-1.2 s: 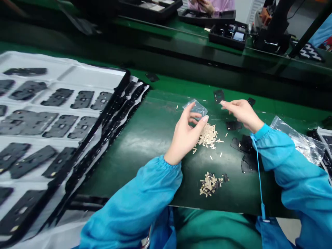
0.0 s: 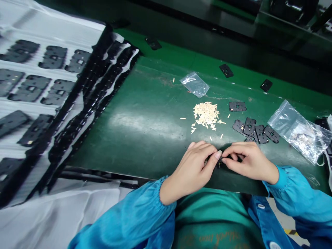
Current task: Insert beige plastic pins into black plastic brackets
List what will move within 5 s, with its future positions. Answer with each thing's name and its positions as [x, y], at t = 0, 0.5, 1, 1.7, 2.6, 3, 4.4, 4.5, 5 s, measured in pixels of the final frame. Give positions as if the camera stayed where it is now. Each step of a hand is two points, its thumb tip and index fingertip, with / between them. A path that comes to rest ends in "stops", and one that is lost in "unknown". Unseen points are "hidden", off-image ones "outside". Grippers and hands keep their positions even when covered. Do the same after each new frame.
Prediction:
small black and gold adhesive piece: hidden hidden [217, 151] [224, 122] [221, 115] [220, 119] [218, 125] [218, 125] [219, 120]
left hand: [220, 153]/[213, 165] [216, 162]/[223, 159] [217, 147]/[218, 154] [221, 118]/[222, 123] [216, 118]/[221, 119] [213, 120]/[219, 123] [210, 124]/[215, 130] [211, 123]/[215, 129] [215, 124]/[219, 126]
right hand: [225, 159]/[223, 161] [225, 157]/[224, 161] [225, 158]/[223, 163] [226, 125]/[224, 128] [224, 118]/[221, 123] [224, 121]/[221, 125] [223, 127]/[221, 128] [223, 127]/[222, 131] [223, 124]/[219, 128]

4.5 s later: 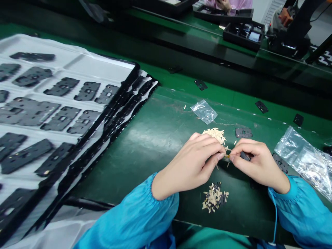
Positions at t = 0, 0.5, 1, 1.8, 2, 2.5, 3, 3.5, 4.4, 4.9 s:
black plastic bracket: [201, 84] [201, 84] [201, 84] [201, 84] [201, 84] [201, 84] [201, 84] [201, 84] [252, 131] [226, 131]
small black and gold adhesive piece: [227, 156] [229, 152] [228, 155] [232, 149] [232, 148] [230, 151] [231, 151] [238, 143] [260, 113] [241, 127]
left hand: [221, 154]/[224, 160] [225, 155]/[229, 157] [224, 154]/[226, 161] [215, 142]/[213, 148] [228, 154]/[230, 151] [226, 153]/[229, 160] [231, 155]/[232, 162] [231, 119]/[225, 120] [243, 136]/[241, 130] [228, 134]/[224, 138]
right hand: [233, 157]/[231, 163] [232, 155]/[229, 160] [233, 156]/[230, 162] [237, 150]/[234, 156] [235, 149]/[233, 153] [231, 152]/[232, 154] [234, 149]/[235, 154] [246, 142]/[246, 147] [251, 132]/[258, 114] [242, 139]/[240, 129]

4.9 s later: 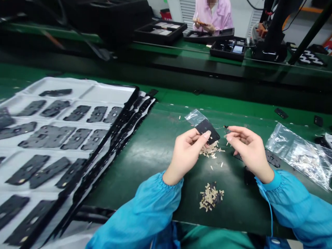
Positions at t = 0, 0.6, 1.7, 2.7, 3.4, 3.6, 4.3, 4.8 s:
black plastic bracket: [208, 131] [209, 137] [211, 139] [210, 140] [211, 141] stops
small black and gold adhesive piece: [226, 127] [223, 146] [219, 152] [224, 149] stops
left hand: [213, 134]/[212, 139] [212, 141]/[209, 151] [216, 146]/[210, 159] [214, 144]/[210, 157] [215, 145]/[210, 159] [216, 145]/[211, 159] [216, 145]/[215, 154] [217, 145]/[217, 150]
right hand: [228, 138]/[227, 130] [227, 148]/[226, 151] [222, 152]/[224, 158] [229, 151]/[228, 154] [226, 152]/[226, 152] stops

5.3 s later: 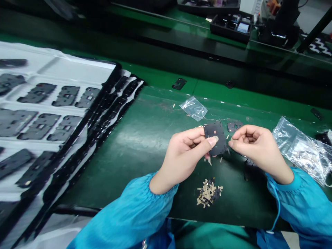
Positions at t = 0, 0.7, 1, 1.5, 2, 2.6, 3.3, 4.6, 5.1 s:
black plastic bracket: [215, 138] [213, 138] [214, 139] [218, 136] [283, 104] stops
small black and gold adhesive piece: hidden hidden hidden hidden hidden hidden [216, 171] [222, 159] [222, 167]
left hand: [218, 140]/[221, 140] [216, 138]/[218, 142] [221, 140]/[220, 143] [224, 138]/[219, 142] [210, 150]/[210, 145] [208, 189]/[213, 184] [211, 173]/[213, 178] [211, 159]/[215, 159] [216, 166]/[220, 173]
right hand: [228, 144]/[232, 143] [222, 152]/[226, 154] [221, 152]/[229, 157] [222, 148]/[224, 153] [236, 133]/[238, 136] [218, 179]/[221, 181] [219, 177]/[220, 181] [226, 164]/[222, 168] [226, 168]/[225, 174]

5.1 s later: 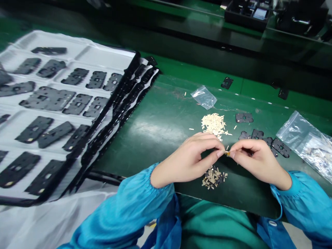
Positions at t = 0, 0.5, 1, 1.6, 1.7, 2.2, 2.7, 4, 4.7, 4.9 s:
black plastic bracket: [227, 83] [227, 83] [227, 83] [227, 83] [227, 83] [227, 83] [227, 83] [233, 145] [222, 129] [223, 135]
small black and gold adhesive piece: [227, 153] [231, 146] [231, 150] [233, 141] [234, 144] [233, 147] [256, 127] [240, 117] [244, 129] [240, 137]
left hand: [222, 151]/[225, 158] [223, 145]/[225, 146] [228, 148]/[233, 155] [224, 146]/[227, 143] [228, 150]/[231, 146] [231, 147]/[236, 152] [247, 95]/[238, 94] [227, 143]/[220, 150] [228, 131]/[225, 116] [225, 136]/[228, 115]
right hand: [231, 154]/[229, 160] [236, 147]/[233, 153] [234, 151]/[231, 157] [237, 144]/[235, 149] [235, 146]/[234, 151] [237, 146]/[237, 147] [262, 128]/[260, 132] [240, 143]/[240, 117] [246, 132]/[246, 132] [246, 138]/[243, 140]

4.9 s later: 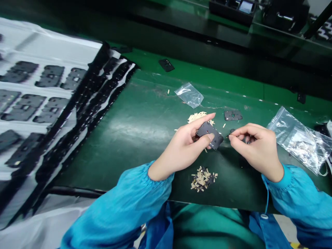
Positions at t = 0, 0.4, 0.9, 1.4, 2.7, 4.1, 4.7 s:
black plastic bracket: [210, 136] [214, 138] [215, 138] [215, 139] [214, 140] [212, 143] [211, 143]
small black and gold adhesive piece: [228, 136] [225, 140] [225, 140] [226, 143] [225, 144] stops
left hand: [213, 136]/[216, 114] [215, 140]/[220, 116] [215, 140]/[221, 117] [215, 141]/[222, 119] [215, 143]/[224, 122] stops
right hand: [235, 137]/[232, 139] [230, 141]/[230, 147] [232, 140]/[231, 148] [232, 142]/[232, 149] [230, 146]/[228, 149] stops

